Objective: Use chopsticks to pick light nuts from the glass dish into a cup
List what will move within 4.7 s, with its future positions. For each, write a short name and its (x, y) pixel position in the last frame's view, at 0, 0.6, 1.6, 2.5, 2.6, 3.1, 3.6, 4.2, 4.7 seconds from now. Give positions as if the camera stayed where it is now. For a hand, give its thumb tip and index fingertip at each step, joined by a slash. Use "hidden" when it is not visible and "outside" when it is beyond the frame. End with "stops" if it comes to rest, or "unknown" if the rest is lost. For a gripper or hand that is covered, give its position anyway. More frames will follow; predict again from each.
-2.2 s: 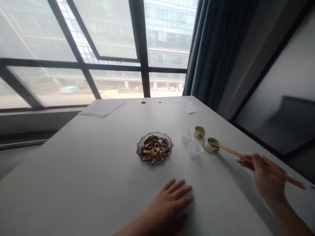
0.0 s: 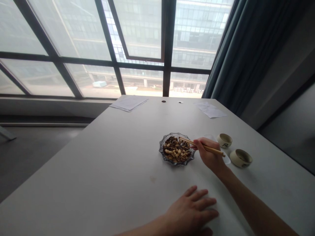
pair of wooden chopsticks: (202, 146) (303, 178) (304, 189) (230, 159) (211, 154) (205, 148) (202, 151) (202, 149) (214, 150)
left hand: (214, 235)/(220, 217) (212, 235)/(220, 217) (201, 228)/(222, 217) outside/(221, 219) stops
right hand: (195, 140)/(193, 147) (305, 167)/(293, 168) (300, 174)/(289, 177) (217, 151)/(214, 155) (203, 148)/(201, 155) (196, 143)/(198, 152) (192, 149)/(194, 155) (192, 147)/(196, 155) (203, 145)/(203, 152)

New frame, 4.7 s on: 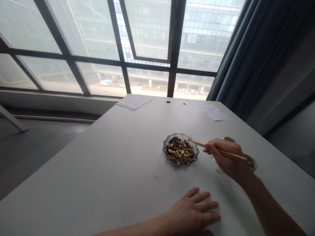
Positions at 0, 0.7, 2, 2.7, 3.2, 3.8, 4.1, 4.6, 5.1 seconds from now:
pair of wooden chopsticks: (219, 151) outside outside (210, 152) (209, 152) (207, 153) (230, 153) outside (308, 198)
left hand: outside/(220, 220) outside/(223, 222) outside/(224, 221) outside/(221, 220) outside/(220, 220) outside/(222, 221) outside/(221, 220) outside/(222, 221) (202, 231)/(222, 221)
right hand: (207, 146)/(207, 153) (304, 168)/(297, 170) outside (201, 147)/(201, 154) (199, 147)/(200, 156) (199, 146)/(200, 157) (217, 143)/(214, 150) (314, 177)/(302, 180) (294, 182)/(285, 183)

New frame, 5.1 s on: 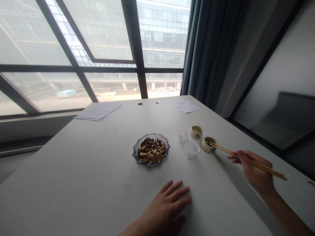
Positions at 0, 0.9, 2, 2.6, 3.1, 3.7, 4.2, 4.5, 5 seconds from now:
pair of wooden chopsticks: (246, 160) (246, 162) (170, 146) (173, 146) (174, 145) (174, 147) (177, 146) (194, 140) (182, 146)
left hand: (177, 222)/(193, 205) (179, 221)/(195, 204) (187, 224)/(193, 205) stops
right hand: (237, 151)/(234, 154) (235, 154)/(232, 157) (162, 142)/(164, 151) (165, 143)/(166, 150) (166, 141)/(168, 149) (167, 140)/(169, 151) (171, 139)/(170, 148) (187, 129)/(183, 138) (173, 141)/(173, 149)

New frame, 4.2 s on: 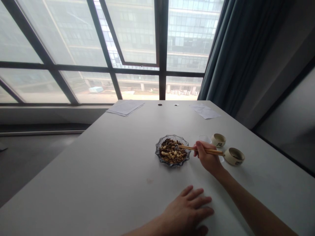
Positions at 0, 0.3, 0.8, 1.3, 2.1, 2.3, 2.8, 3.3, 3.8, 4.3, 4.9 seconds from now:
pair of wooden chopsticks: (202, 150) (225, 147) (208, 151) (200, 153) (296, 172) (292, 180) outside (197, 150) (193, 143) (196, 144) (197, 142)
right hand: (196, 142)/(193, 151) (219, 135)/(212, 143) (200, 145)/(198, 153) (192, 147)/(191, 154) (280, 155)/(272, 158) (280, 166)/(275, 169) (307, 172)/(300, 175) (190, 145)/(190, 153) (186, 138)/(186, 146) (188, 139)/(188, 148) (189, 138)/(190, 145)

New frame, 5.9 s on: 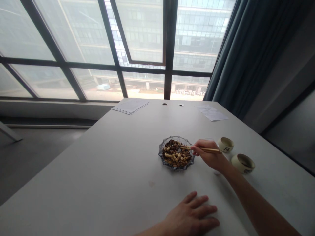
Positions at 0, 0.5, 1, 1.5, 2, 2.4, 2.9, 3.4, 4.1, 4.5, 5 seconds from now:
pair of wooden chopsticks: (201, 149) (201, 149) (291, 168) outside outside (245, 164) (205, 155) (204, 153) (206, 154) (272, 159) (215, 159)
left hand: (210, 232)/(216, 223) outside/(217, 224) outside/(220, 226) outside/(223, 226) outside/(223, 226) outside/(220, 226) outside/(218, 225) outside/(218, 225) outside/(219, 226) outside/(221, 226) outside/(220, 226)
right hand: (192, 146)/(194, 154) (193, 144)/(193, 154) (273, 152)/(264, 155) outside/(305, 189) outside/(306, 187) (235, 154)/(227, 157) (196, 150)/(195, 157) (195, 149)/(193, 154) (198, 145)/(195, 151) (263, 144)/(252, 149) (207, 152)/(203, 156)

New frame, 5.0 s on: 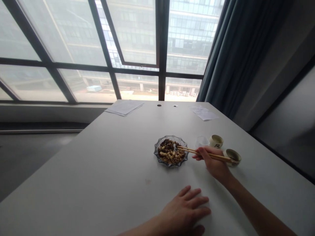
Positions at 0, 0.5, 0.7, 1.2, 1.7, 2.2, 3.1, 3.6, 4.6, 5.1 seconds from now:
pair of wooden chopsticks: (206, 154) (198, 155) (201, 154) (288, 170) (307, 190) (244, 163) (196, 149) (192, 149) (206, 146) (294, 179)
right hand: (198, 148)/(195, 152) (192, 148)/(189, 152) (194, 146)/(191, 150) (279, 155)/(267, 158) (291, 172)/(284, 175) (236, 152)/(229, 155) (188, 143)/(187, 150) (185, 144)/(184, 151) (205, 137)/(199, 145) (284, 162)/(274, 167)

